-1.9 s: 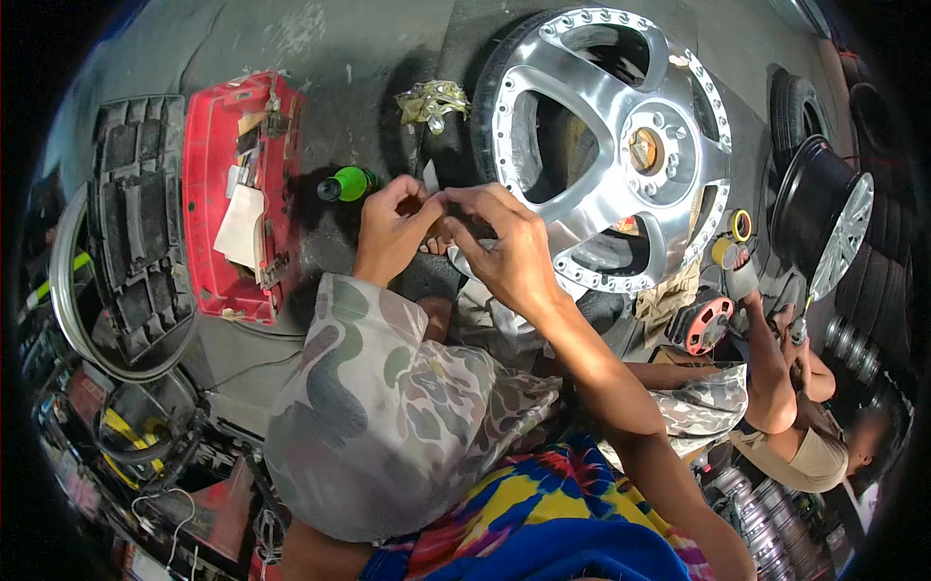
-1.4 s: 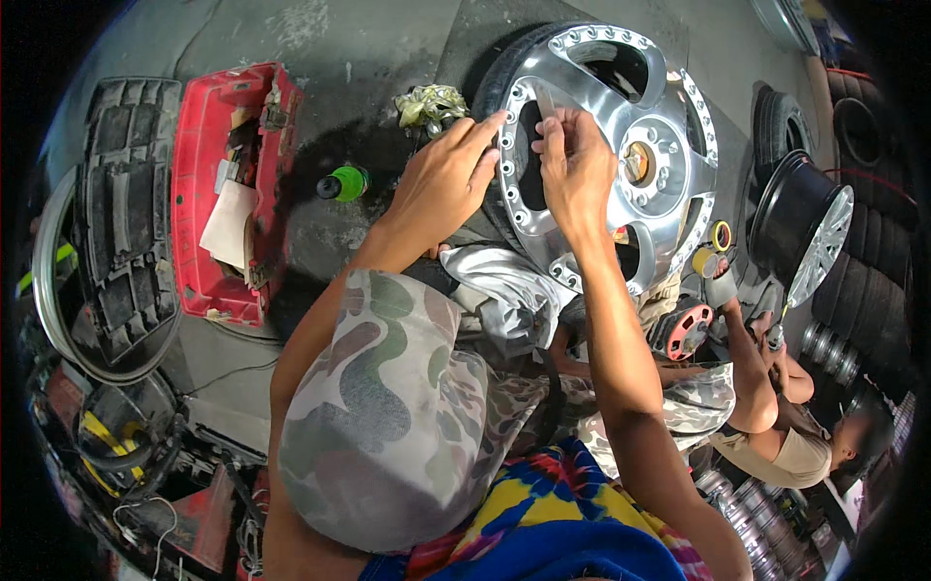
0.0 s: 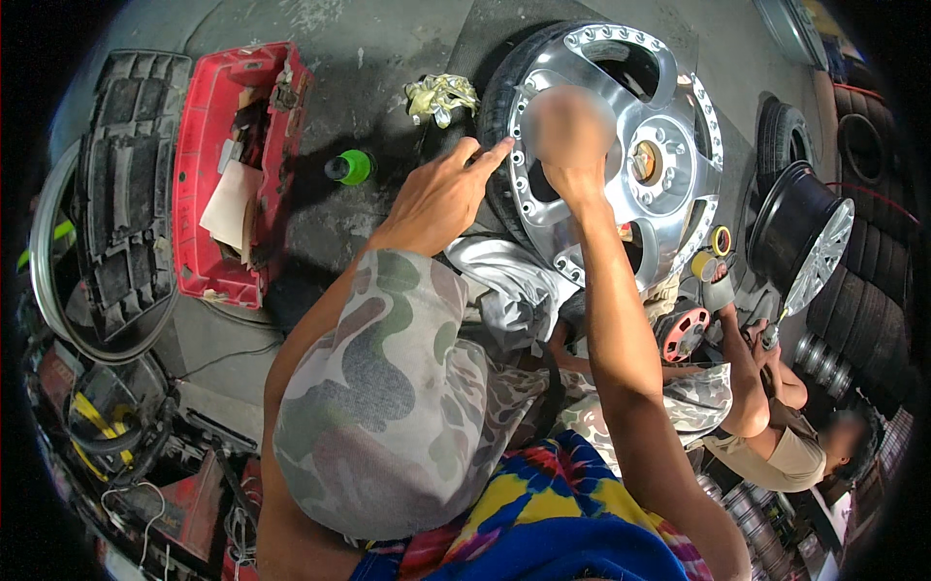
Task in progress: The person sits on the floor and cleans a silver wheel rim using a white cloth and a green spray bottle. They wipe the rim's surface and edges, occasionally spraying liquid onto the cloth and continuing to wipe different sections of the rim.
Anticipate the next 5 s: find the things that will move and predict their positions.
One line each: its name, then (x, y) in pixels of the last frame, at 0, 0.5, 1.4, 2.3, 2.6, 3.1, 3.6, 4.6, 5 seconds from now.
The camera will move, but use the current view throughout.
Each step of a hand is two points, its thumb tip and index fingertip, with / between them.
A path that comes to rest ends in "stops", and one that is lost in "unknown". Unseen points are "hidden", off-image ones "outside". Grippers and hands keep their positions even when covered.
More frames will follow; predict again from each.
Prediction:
white cloth: (512, 282) (512, 282) (512, 282) (512, 282) (517, 280) (550, 341) (757, 569) (711, 570) (632, 405)
yellow-handled scraper knife: hidden (561, 125) (555, 138) (466, 216) (396, 204) (401, 190) stops
left hand: (475, 184)/(506, 144) (480, 181)/(506, 142) (476, 196)/(498, 173) (442, 226)/(438, 223) (378, 222)/(381, 225) (377, 195)/(384, 194) (724, 425)/(694, 388) (396, 133)/(383, 87) (377, 157)/(359, 137)
right hand: (544, 104)/(547, 105) (537, 113)/(546, 116) (536, 129)/(543, 132) (491, 230)/(487, 210) (477, 286)/(480, 265) (563, 321)/(554, 317) (718, 414)/(715, 408) (717, 535)/(725, 498) (549, 345)/(570, 253)

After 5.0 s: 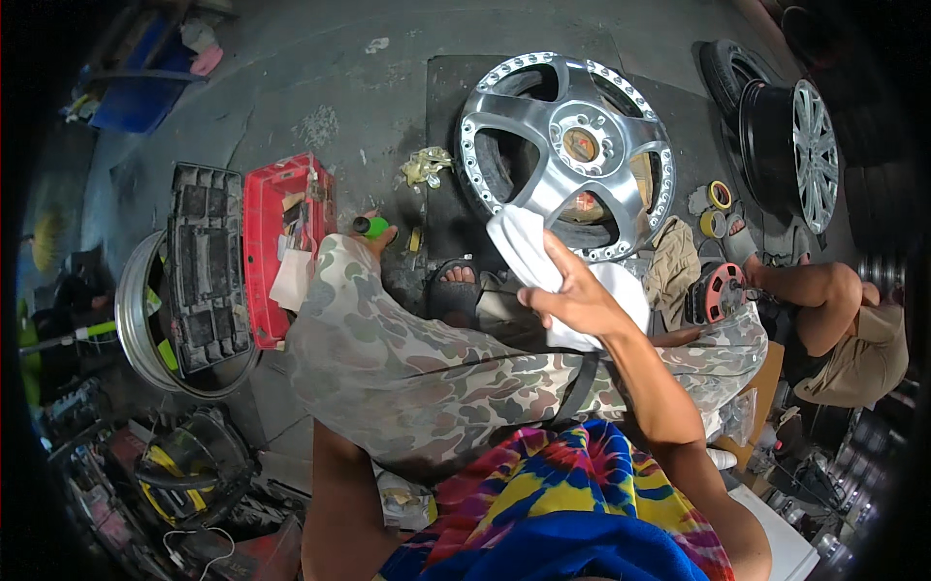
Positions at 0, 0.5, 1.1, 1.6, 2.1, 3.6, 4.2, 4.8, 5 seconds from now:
white cloth: (567, 283) (482, 262) (481, 261) (476, 256) (560, 257) (598, 228) (602, 215) (603, 219) (613, 234)
green spray bottle: (374, 227) (384, 206) (355, 205) (369, 209) (357, 231) (377, 218) stops
left hand: (394, 226)/(378, 216) (390, 216)/(386, 193) (373, 217)/(368, 194) (382, 219)/(376, 197) (369, 223)/(357, 212) (516, 333)/(513, 308) stops
right hand: (526, 295)/(522, 224) (459, 220)/(448, 198) (456, 226)/(441, 202) (441, 226)/(434, 193) (582, 235)/(579, 209) (564, 153)/(562, 143) (577, 138)/(575, 127) (591, 139)/(590, 128) (618, 163)/(619, 149)

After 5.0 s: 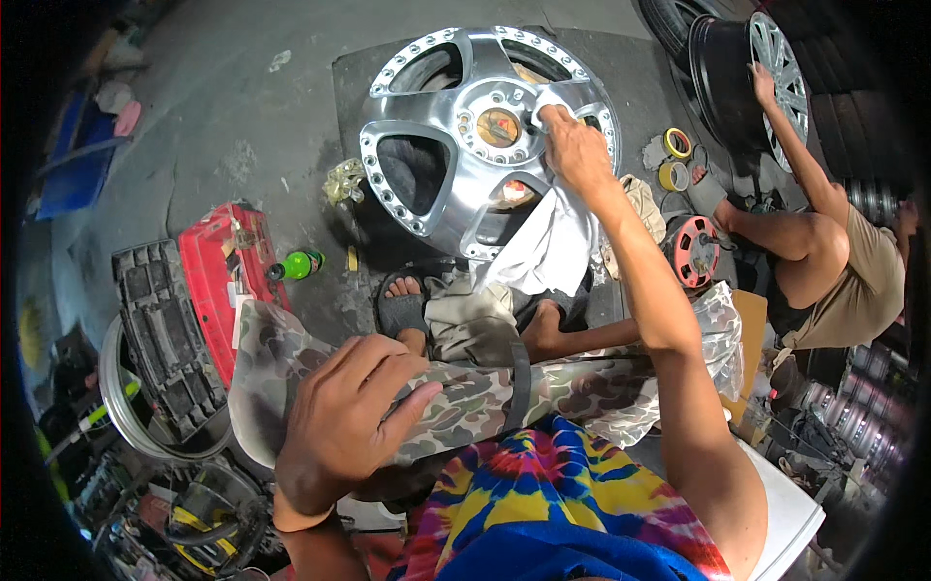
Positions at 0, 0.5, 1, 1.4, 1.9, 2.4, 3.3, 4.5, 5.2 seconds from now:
white cloth: (550, 225) (527, 248) (568, 240) (540, 246) (553, 242) (564, 233) (563, 215) (556, 223) (541, 211)
left hand: (432, 391)/(420, 369) (434, 392)/(424, 369) (431, 395)/(420, 372) (434, 396)/(421, 375) (431, 395)/(418, 376) (434, 400)/(421, 376) (432, 406)/(421, 377) stops
right hand: (550, 137)/(548, 121) (523, 213)/(521, 194) (567, 178)/(564, 162) (541, 212)/(539, 195) (554, 192)/(553, 178) (561, 165)/(558, 149) (529, 125)/(525, 108) (551, 207)/(547, 193) (494, 126)/(489, 113)

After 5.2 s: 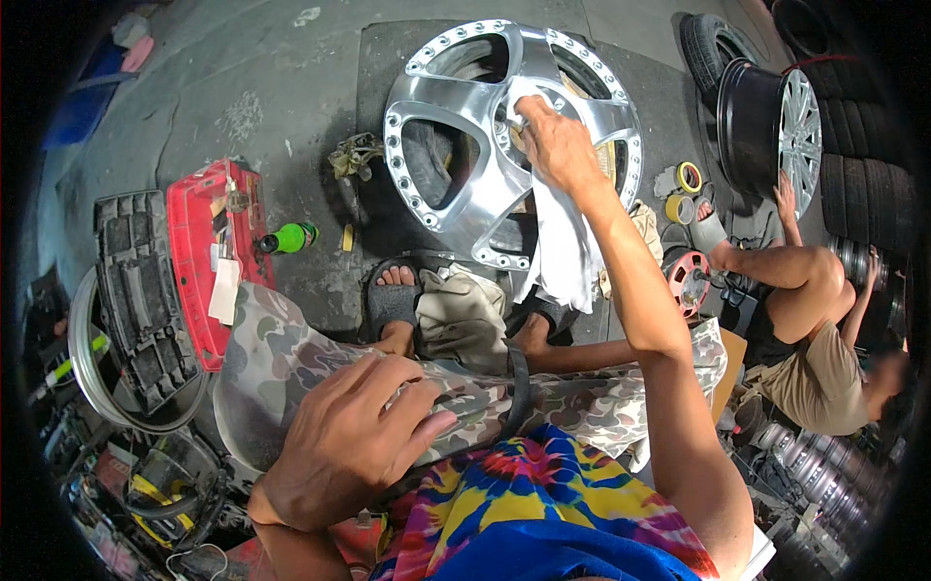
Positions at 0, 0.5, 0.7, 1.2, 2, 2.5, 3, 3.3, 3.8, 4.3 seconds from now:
white cloth: (557, 225) (578, 253) (557, 250) (546, 273) (557, 306) (612, 285) (532, 236) (541, 239) (532, 235) (538, 214)
left hand: (439, 424)/(429, 398) (437, 416)/(428, 395) (438, 419)/(429, 397) (513, 366)/(501, 311) (631, 116)/(570, 157) (497, 437)/(488, 404) (488, 425)/(486, 395) (494, 433)/(503, 407) (489, 429)/(482, 401) outside/(681, 536)
right hand: (527, 130)/(525, 115) (584, 183)/(585, 168) (554, 218)/(557, 203) (569, 280)/(546, 229) (589, 363)/(584, 335) (584, 238)/(586, 201) (515, 204)/(513, 184) (503, 183)/(503, 166) (502, 168)/(500, 151) (513, 137)/(505, 116)

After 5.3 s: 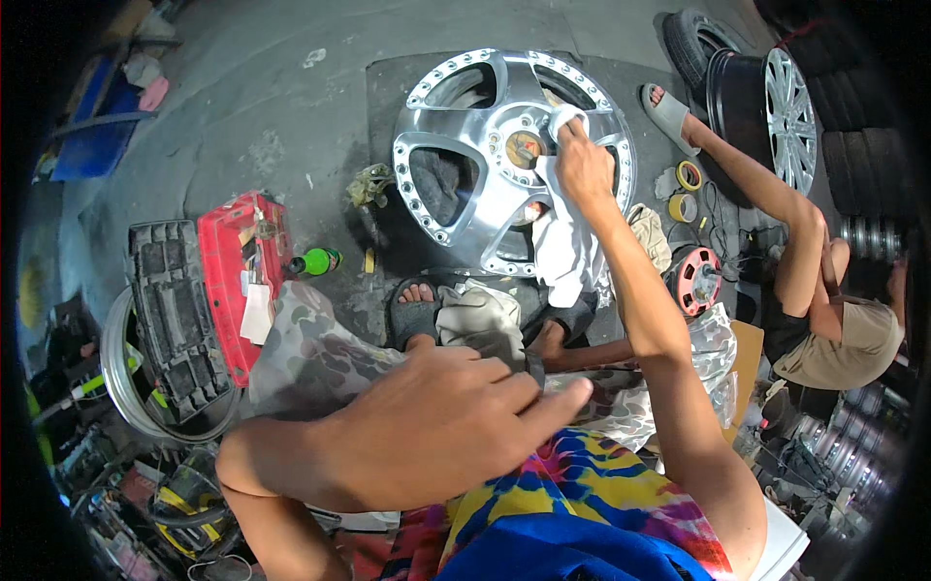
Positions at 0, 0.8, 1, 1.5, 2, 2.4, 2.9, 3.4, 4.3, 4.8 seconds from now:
white cloth: (564, 225) (541, 232) (572, 221) (533, 246) (524, 257) (581, 237) (590, 233) (588, 219) (545, 194) (521, 180)
left hand: (516, 431)/(585, 385) (515, 400)/(555, 353) (512, 401)/(552, 355) (516, 410)/(552, 369) (518, 407)/(557, 364) (506, 405)/(549, 359) (500, 394)/(533, 354) (492, 400)/(524, 361) (490, 388)/(520, 348) (487, 404)/(525, 349)
right hand: (561, 145)/(558, 134) (505, 156)/(498, 141) (559, 143)/(554, 132) (537, 228)/(537, 217) (528, 231)/(523, 211) (579, 186)/(576, 171) (582, 180)/(578, 166) (576, 163)/(573, 147) (482, 148)/(473, 129) (447, 137)/(443, 124)

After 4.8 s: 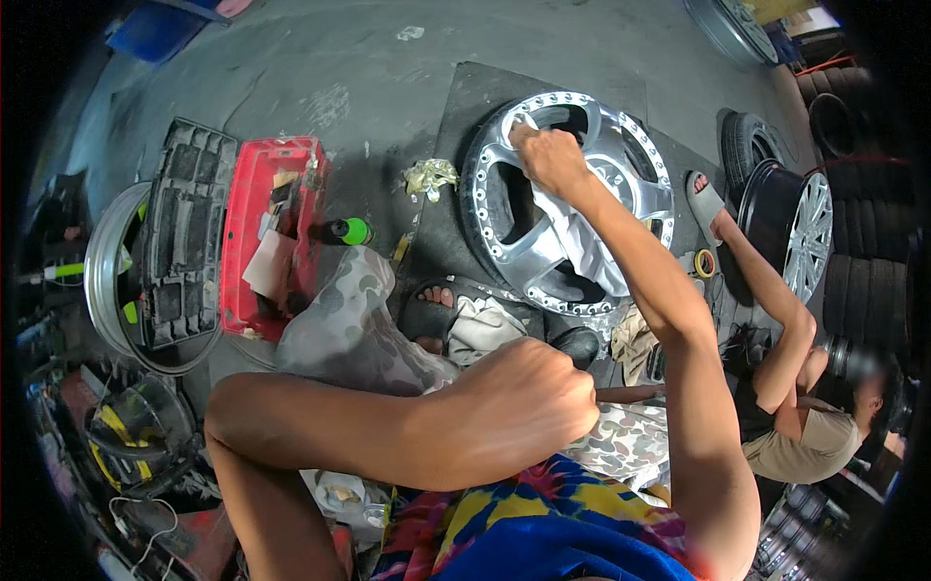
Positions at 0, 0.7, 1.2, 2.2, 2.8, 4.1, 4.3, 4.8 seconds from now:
white cloth: (575, 225) (593, 261) (567, 259) (532, 312) (536, 311) (574, 293) (572, 286) (585, 278)
left hand: (544, 419)/(588, 378) (540, 429)/(572, 394) (536, 455)/(556, 426) (539, 461)/(534, 454) (537, 456)/(533, 448) (458, 228)/(483, 201) (474, 255)/(483, 227) (526, 232)/(514, 220)
right hand: (523, 162)/(522, 149) (521, 252)/(505, 242) (514, 216)/(506, 207) (534, 317)/(521, 297) (538, 317)/(529, 302) (576, 295)/(576, 275) (570, 255)/(571, 233) (580, 220)/(579, 203)

